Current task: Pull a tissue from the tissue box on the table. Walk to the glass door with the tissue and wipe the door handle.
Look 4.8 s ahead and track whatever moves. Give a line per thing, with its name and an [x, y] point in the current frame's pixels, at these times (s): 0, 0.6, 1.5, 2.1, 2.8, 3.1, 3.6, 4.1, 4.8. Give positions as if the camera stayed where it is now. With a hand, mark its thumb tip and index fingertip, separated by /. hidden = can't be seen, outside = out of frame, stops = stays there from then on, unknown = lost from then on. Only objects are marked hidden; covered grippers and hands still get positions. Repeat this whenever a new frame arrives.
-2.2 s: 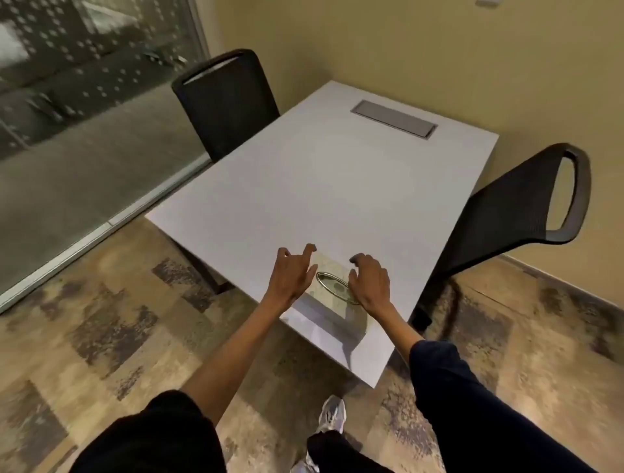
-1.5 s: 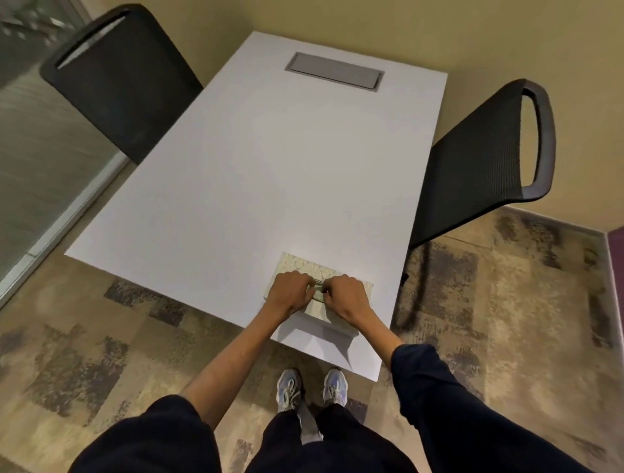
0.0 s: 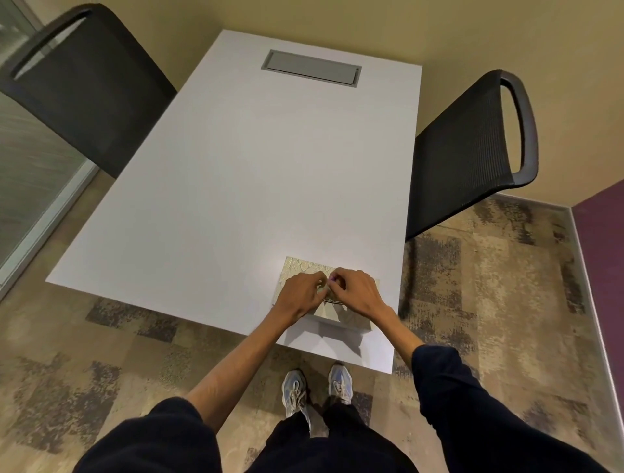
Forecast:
white tissue: hidden [334, 285] [303, 255] [225, 296] outside outside hidden hidden hidden
left hand: [331, 282]/[323, 284] [329, 283]/[324, 286] [295, 251]/[300, 247] [205, 307]/[200, 301] outside outside unknown
right hand: [332, 282]/[330, 284] [342, 278]/[341, 279] [304, 260]/[300, 262] [233, 285]/[228, 277] outside outside unknown

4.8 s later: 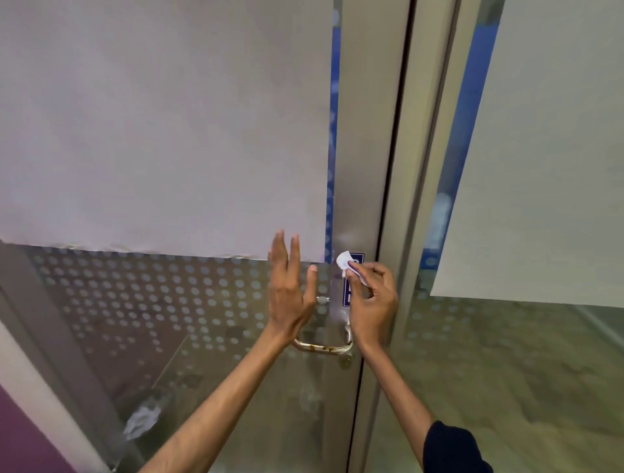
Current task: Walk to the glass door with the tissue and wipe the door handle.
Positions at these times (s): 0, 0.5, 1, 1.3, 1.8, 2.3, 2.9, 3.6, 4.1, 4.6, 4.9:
white tissue: [348, 263] [337, 262] [335, 283] [334, 271] [335, 286] [335, 281] [340, 267] [334, 265] [339, 262] [334, 305] [336, 305]
left hand: [309, 265]/[292, 235] [304, 253]/[291, 225] stops
right hand: [351, 273]/[353, 262] [344, 275]/[340, 256] [344, 292]/[340, 279] [344, 281]/[336, 266] [345, 297]/[339, 282] [345, 291]/[338, 275] [349, 277]/[346, 260] [341, 272]/[339, 258] [352, 273]/[347, 256] [346, 318]/[337, 301] [344, 310]/[338, 297]

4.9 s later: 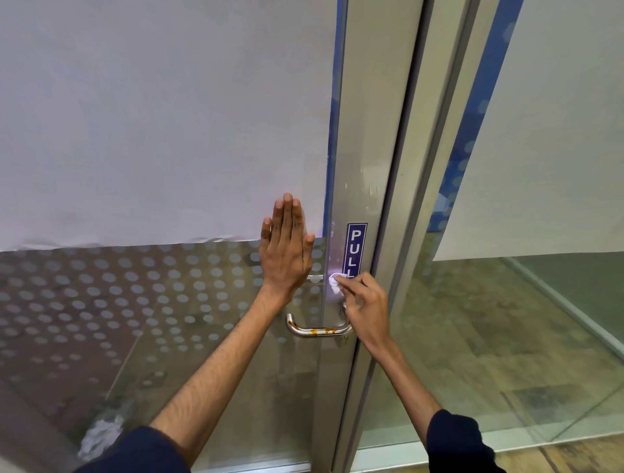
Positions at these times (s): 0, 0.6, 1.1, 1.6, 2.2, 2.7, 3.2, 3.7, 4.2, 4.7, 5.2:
white tissue: [336, 282] [347, 309] [350, 322] [323, 333] [295, 324] [290, 326] [342, 323] [352, 324] [291, 319] [317, 334] [336, 322]
left hand: [302, 228]/[284, 196] [298, 238]/[281, 207] [296, 239]/[281, 208] [294, 238]/[278, 207] [294, 238]/[278, 207] [295, 238]/[279, 208] [294, 239]/[279, 208] [295, 239]/[278, 209] [295, 239]/[279, 207] [297, 244]/[285, 211] [309, 304]/[315, 281]
right hand: [345, 287]/[338, 273] [349, 311]/[343, 302] [348, 320]/[345, 312] [316, 333]/[320, 324] [287, 321]/[295, 310] [286, 333]/[289, 329] [348, 322]/[339, 314] [348, 322]/[347, 313] [287, 318]/[288, 316] [330, 344]/[315, 332] [347, 328]/[338, 315]

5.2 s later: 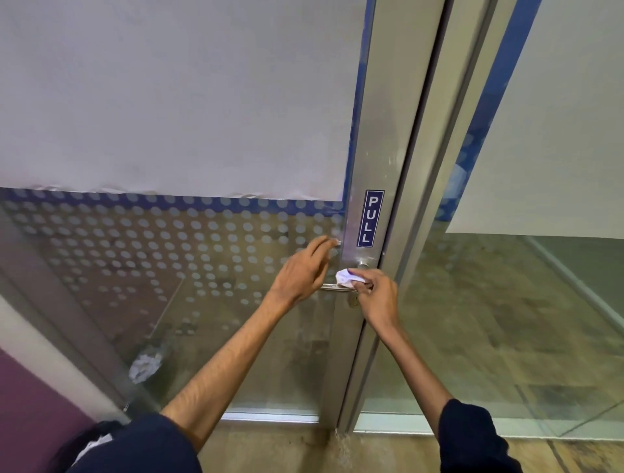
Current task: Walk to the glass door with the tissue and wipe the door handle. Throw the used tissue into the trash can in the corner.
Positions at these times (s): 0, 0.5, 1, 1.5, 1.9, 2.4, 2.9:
white tissue: [348, 278] [283, 307] [166, 382] [23, 440] outside outside [11, 431]
left hand: [325, 259]/[332, 241] [257, 315]/[270, 306] [123, 411]/[146, 374] outside/[21, 451] outside outside outside
right hand: [358, 284]/[351, 272] [294, 303]/[290, 289] [187, 369]/[181, 357] [47, 417]/[46, 407] [4, 411]/[3, 404] [4, 397]/outside [34, 407]/[37, 400]

